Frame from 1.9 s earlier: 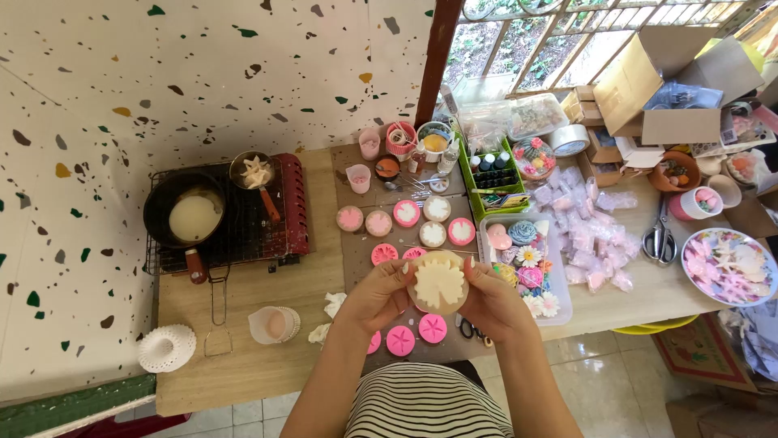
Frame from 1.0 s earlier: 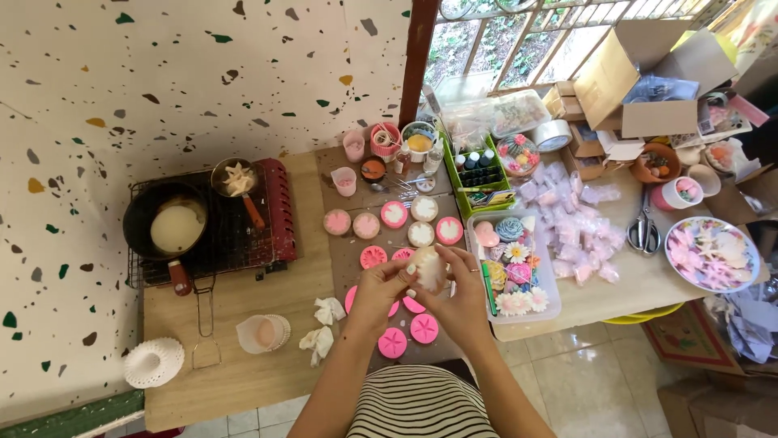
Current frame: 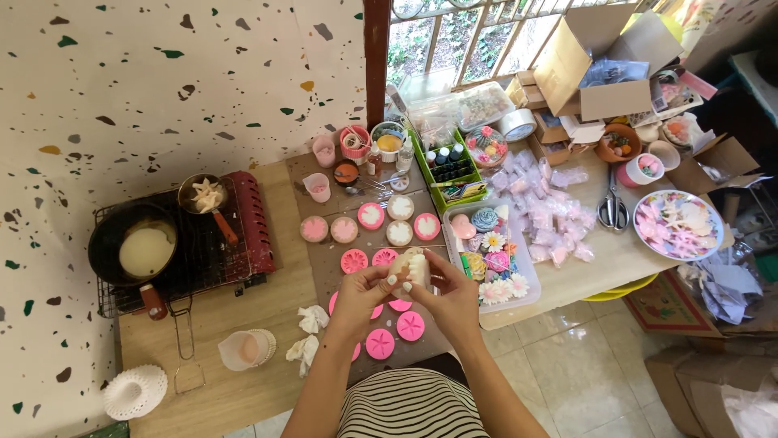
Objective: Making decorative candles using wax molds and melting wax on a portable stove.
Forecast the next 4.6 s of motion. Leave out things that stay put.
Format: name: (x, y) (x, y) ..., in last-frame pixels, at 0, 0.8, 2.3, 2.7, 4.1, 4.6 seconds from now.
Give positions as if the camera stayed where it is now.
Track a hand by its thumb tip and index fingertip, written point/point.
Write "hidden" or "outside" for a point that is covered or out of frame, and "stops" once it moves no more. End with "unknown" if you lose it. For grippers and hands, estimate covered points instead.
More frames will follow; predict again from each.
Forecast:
beige silicone flower mold: (402, 274) (407, 268) (371, 265) (369, 255) (313, 268) (313, 268)
white wax daisy: (416, 270) (470, 250) hidden hidden hidden hidden
beige silicone flower mold: (344, 229) (344, 229) (344, 229) (344, 229) (351, 224) (324, 241)
pink wax daisy: (344, 227) (344, 227) (344, 227) (344, 227) (350, 222) (323, 240)
left hand: (394, 277)/(403, 272) (381, 273)/(385, 269) (362, 287)/(364, 281) (358, 298)/(356, 293) outside (326, 260)/(332, 251)
right hand: (409, 286)/(424, 251) (486, 254)/(466, 240) (408, 271)/(400, 268) (397, 256)/(393, 254) (359, 220)/(354, 234) (336, 269)/(339, 220)

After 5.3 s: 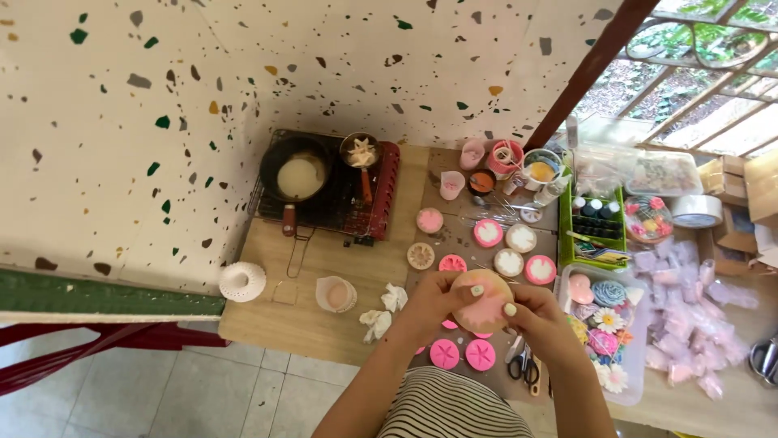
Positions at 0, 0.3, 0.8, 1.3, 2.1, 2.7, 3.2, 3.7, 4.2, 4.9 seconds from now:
beige silicone flower mold: (481, 301) (476, 290) (479, 297) (491, 280) (494, 290) (492, 272) (494, 284) (500, 287) (496, 284) (501, 274)
pink wax daisy: (483, 304) (473, 296) (476, 301) (490, 285) (492, 294) (487, 274) (493, 286) (499, 293) (495, 286) (499, 275)
left hand: (476, 289)/(486, 289) (462, 275)/(483, 279) (469, 277)/(480, 287) (482, 276)/(487, 269) (487, 271)/(491, 281) (472, 254)/(484, 255) (484, 264)/(490, 277) (495, 275)/(495, 273) (488, 263)/(493, 274) (478, 257)/(487, 260)
right hand: (506, 308)/(493, 302) (509, 293)/(493, 283) (493, 309)/(488, 313) (502, 302)/(495, 288) (496, 315)/(490, 302) (495, 306)/(494, 287) (491, 316)/(487, 304) (506, 318)/(499, 305) (487, 321)/(488, 303) (498, 300)/(500, 274)

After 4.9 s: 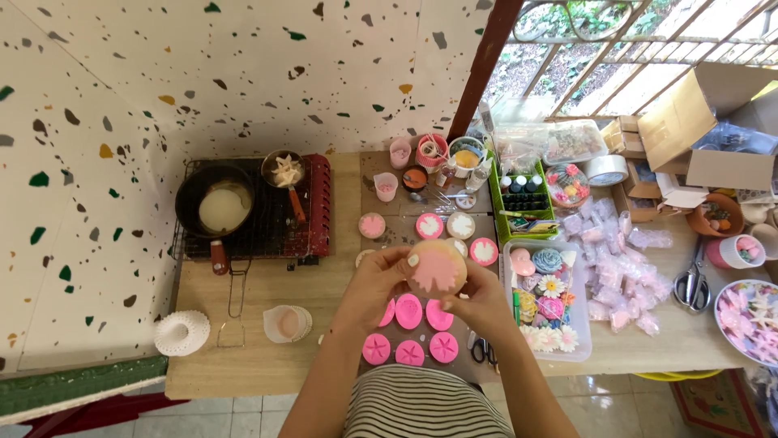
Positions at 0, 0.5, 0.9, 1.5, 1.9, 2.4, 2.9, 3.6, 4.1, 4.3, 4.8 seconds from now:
beige silicone flower mold: (436, 269) (449, 291) (448, 272) (482, 290) (479, 286) (477, 275) (411, 284) (455, 287) (490, 270) (449, 302) (398, 229)
pink wax daisy: (435, 270) (446, 289) (449, 275) (481, 295) (499, 287) (553, 285) (576, 307) (561, 305) stops
left hand: (412, 257)/(423, 257) (415, 264)/(433, 267) (426, 268)/(427, 266) (449, 281)/(451, 274) (450, 281)/(448, 278) (449, 290)/(459, 283) (388, 289)/(389, 287) (423, 297)/(424, 294) (422, 285)/(435, 287) (427, 283)/(448, 282) (329, 353)/(334, 357)
right hand: (440, 294)/(439, 268) (485, 270)/(443, 267) (461, 287)/(483, 253) (456, 304)/(494, 274) (478, 292)/(514, 273) (575, 291)/(549, 272) (570, 310)/(584, 306) (578, 289)/(579, 277) (483, 293)/(489, 283) (453, 316)/(456, 305) (406, 227)/(399, 220)

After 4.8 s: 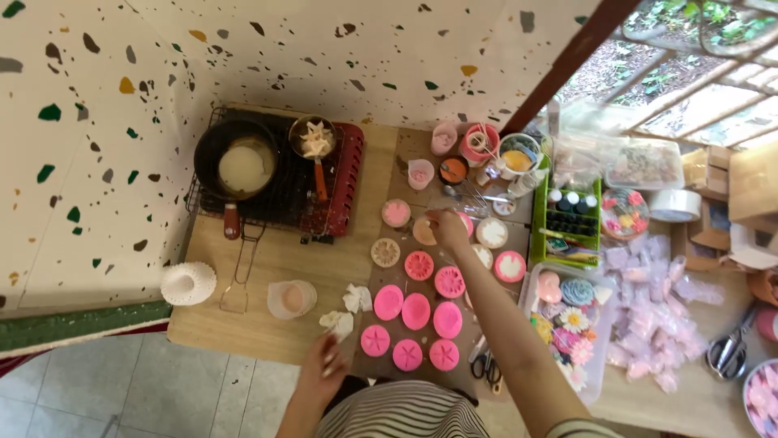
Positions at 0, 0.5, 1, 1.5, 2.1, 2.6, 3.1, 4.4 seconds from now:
pink silicone flower mold: (464, 224) (445, 220) (459, 223) (441, 293) (458, 400) (457, 418) (469, 412) (464, 378)
white wax daisy: hidden hidden hidden (438, 281) (450, 359) (455, 372) (463, 368) (459, 339)
left hand: (327, 337)/(330, 343) (308, 355)/(318, 355) (316, 345)/(326, 346) (428, 282)/(427, 265) (461, 382)/(463, 341) (451, 400)/(467, 353) (472, 386)/(476, 351) (457, 310)/(467, 308)
right hand: (432, 222)/(427, 212) (440, 222)/(453, 202) (450, 224)/(453, 227) (429, 301)/(452, 259) (475, 350)/(461, 335) (487, 352)/(461, 349) (491, 351)/(477, 353) (461, 369)/(459, 347)

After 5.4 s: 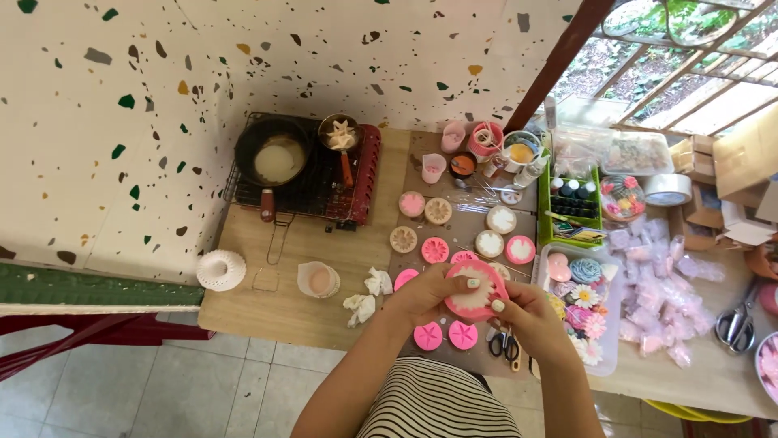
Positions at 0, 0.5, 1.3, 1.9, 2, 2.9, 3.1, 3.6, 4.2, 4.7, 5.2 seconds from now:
pink silicone flower mold: (474, 291) (466, 279) (473, 277) (470, 282) (471, 272) (471, 282) (472, 278) (489, 275) (488, 276) (486, 277) (481, 276)
white wax daisy: (472, 292) (466, 280) (473, 278) (469, 285) (473, 275) (471, 280) (472, 278) (494, 279) stops
left hand: (472, 281)/(483, 277) (463, 273)/(468, 265) (471, 274)/(476, 265) (471, 270)/(478, 271) (474, 265)/(480, 267) (467, 261)/(478, 266) (463, 261)/(472, 266) (471, 260)/(480, 267) (469, 262)/(486, 266) (463, 266)/(477, 274) (455, 263)/(467, 274)
right hand: (495, 301)/(488, 305) (468, 302)/(468, 287) (481, 299)/(483, 289) (488, 297)/(481, 289) (483, 294)/(482, 285) (482, 307)/(475, 287) (485, 300)/(478, 285) (478, 290)/(514, 260) stops

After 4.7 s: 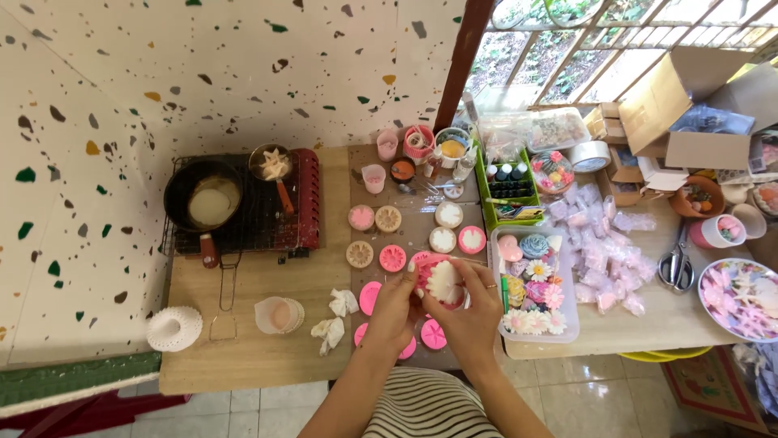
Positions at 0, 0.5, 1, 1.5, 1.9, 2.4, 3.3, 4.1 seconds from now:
pink silicone flower mold: (433, 277) (429, 277) (413, 271) (400, 258) (412, 262) (413, 264) (364, 268) (398, 236)
white wax daisy: (444, 281) (440, 280) (455, 272) (479, 264) (439, 293) (441, 290) (476, 282) (509, 281)
left hand: (411, 271)/(426, 276) (404, 270)/(418, 278) (391, 272)/(406, 276) (371, 256)/(380, 249) (408, 263)/(400, 257) (409, 263)/(401, 259) (366, 262)/(366, 265) (402, 236)/(396, 236)
right hand: (427, 292)/(451, 259) (426, 293)/(450, 259) (440, 281)/(461, 255) (522, 274)/(473, 237) (417, 289)/(419, 289) (414, 287)/(420, 292) (483, 259)/(465, 261) (515, 263)/(502, 262)

